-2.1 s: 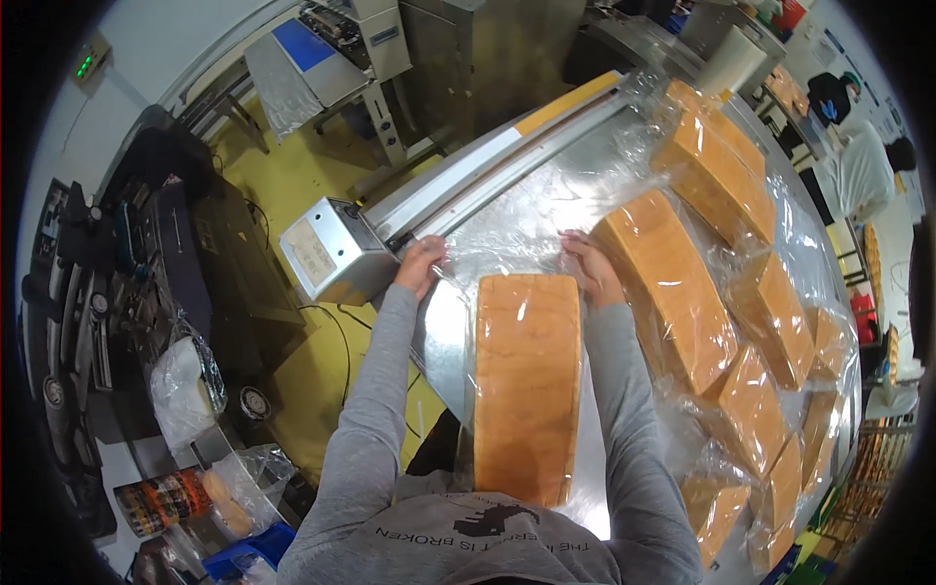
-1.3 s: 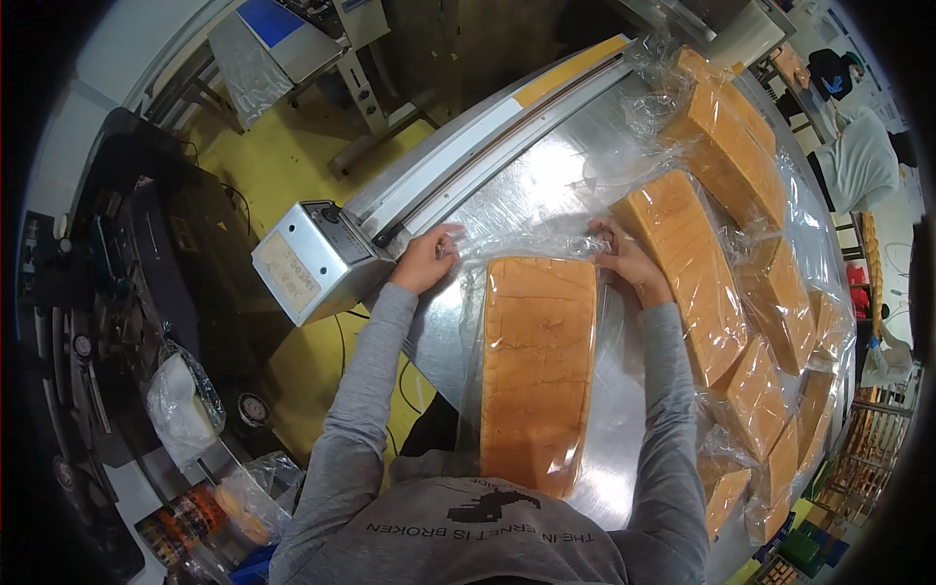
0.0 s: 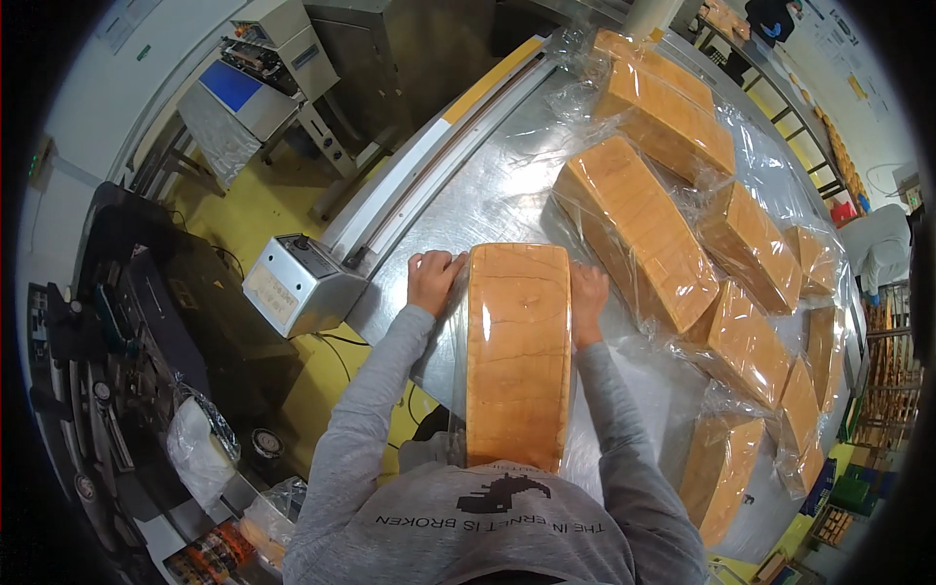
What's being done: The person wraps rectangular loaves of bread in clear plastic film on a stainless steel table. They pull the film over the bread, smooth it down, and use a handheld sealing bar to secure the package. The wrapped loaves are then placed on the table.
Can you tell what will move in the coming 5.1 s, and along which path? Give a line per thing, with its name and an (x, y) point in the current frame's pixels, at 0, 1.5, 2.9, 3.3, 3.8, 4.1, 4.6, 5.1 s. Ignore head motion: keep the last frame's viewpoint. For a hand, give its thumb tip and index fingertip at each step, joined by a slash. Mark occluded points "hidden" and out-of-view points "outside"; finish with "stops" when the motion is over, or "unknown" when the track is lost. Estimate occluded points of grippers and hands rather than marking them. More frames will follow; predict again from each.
bread loaf in clear plastic: (518, 351) (509, 346) (514, 349) (492, 346) (490, 339) (501, 335) (460, 316) (432, 308)
bread loaf in clear plastic: (638, 231) (638, 231) (638, 231) (638, 231) (638, 231) (638, 231) (638, 231) (619, 249)
left hand: (452, 269)/(464, 257) (453, 267)/(453, 269) (458, 266)/(459, 268) (438, 257)/(446, 258) (444, 234)/(463, 245) (451, 208)/(463, 229) (482, 318)/(474, 271) (561, 332)/(535, 288)
right hand: (564, 273)/(561, 263) (560, 258)/(557, 257) (572, 267)/(555, 271) (547, 265)/(541, 270) (569, 253)/(545, 264) (562, 246)/(570, 241) (524, 334)/(533, 315) (655, 286)/(681, 283)

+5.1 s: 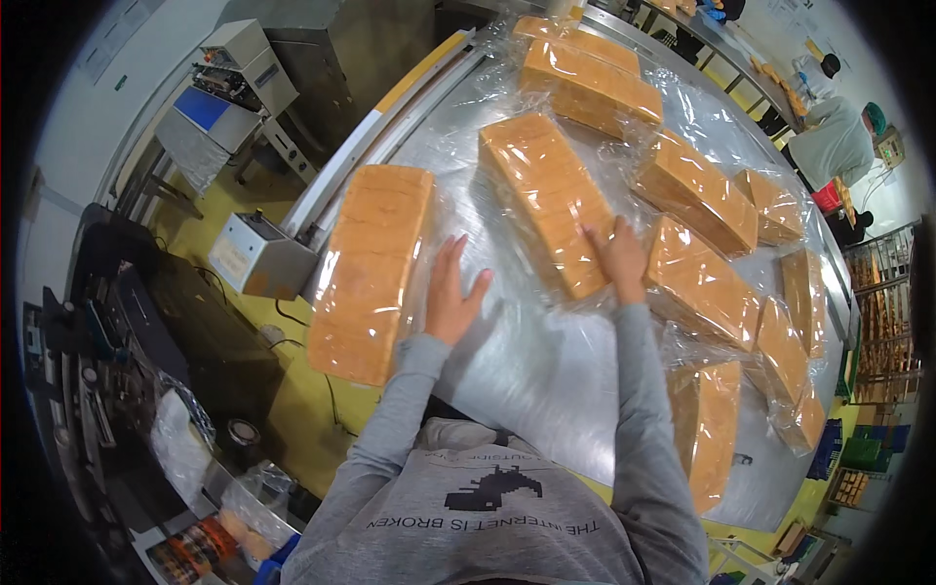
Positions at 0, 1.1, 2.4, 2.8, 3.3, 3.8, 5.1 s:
bread loaf in clear plastic: (548, 202) (532, 339) stops
left hand: (487, 274)/(459, 237) (475, 208)/(475, 203) (481, 233)/(480, 227) (477, 238)/(482, 234) (485, 235)/(488, 230) (483, 251)/(496, 243) (494, 254)/(495, 251)
right hand: (586, 229)/(618, 227) (588, 219)/(584, 209) (592, 248)/(590, 240) (590, 250)/(594, 246) (584, 246)/(581, 241) (584, 267)/(586, 257) (590, 269)/(586, 271)

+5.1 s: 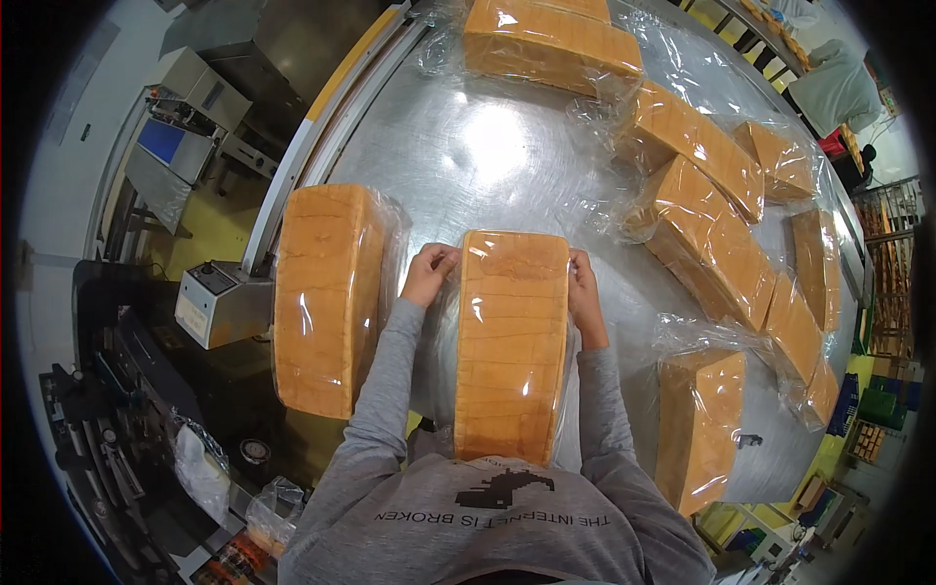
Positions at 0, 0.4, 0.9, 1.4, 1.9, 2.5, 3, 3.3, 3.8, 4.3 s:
bread loaf in clear plastic: (512, 344) (513, 342) (515, 344) (515, 338) (492, 331) (408, 303) stops
bread loaf in clear plastic: (701, 427) (701, 427) (701, 427) (701, 427) (701, 427) (716, 450) (626, 448) (603, 432) (610, 414) (616, 414)
left hand: (456, 255)/(459, 249) (455, 242)/(463, 244) (456, 233)/(464, 253) (461, 206)/(471, 213) (477, 334)/(455, 287) (655, 364)/(640, 350) (577, 304)/(571, 295) (529, 297)/(521, 283) (517, 279)/(519, 279) (525, 298)/(529, 292)
right hand: (567, 259)/(564, 260) (573, 247)/(570, 249) (582, 247)/(564, 255) (589, 223)/(577, 229) (535, 333)/(539, 304) (721, 439)/(729, 427) (648, 397)/(651, 381) (650, 284)/(644, 268) (665, 276)/(659, 282) (652, 303)/(652, 301)

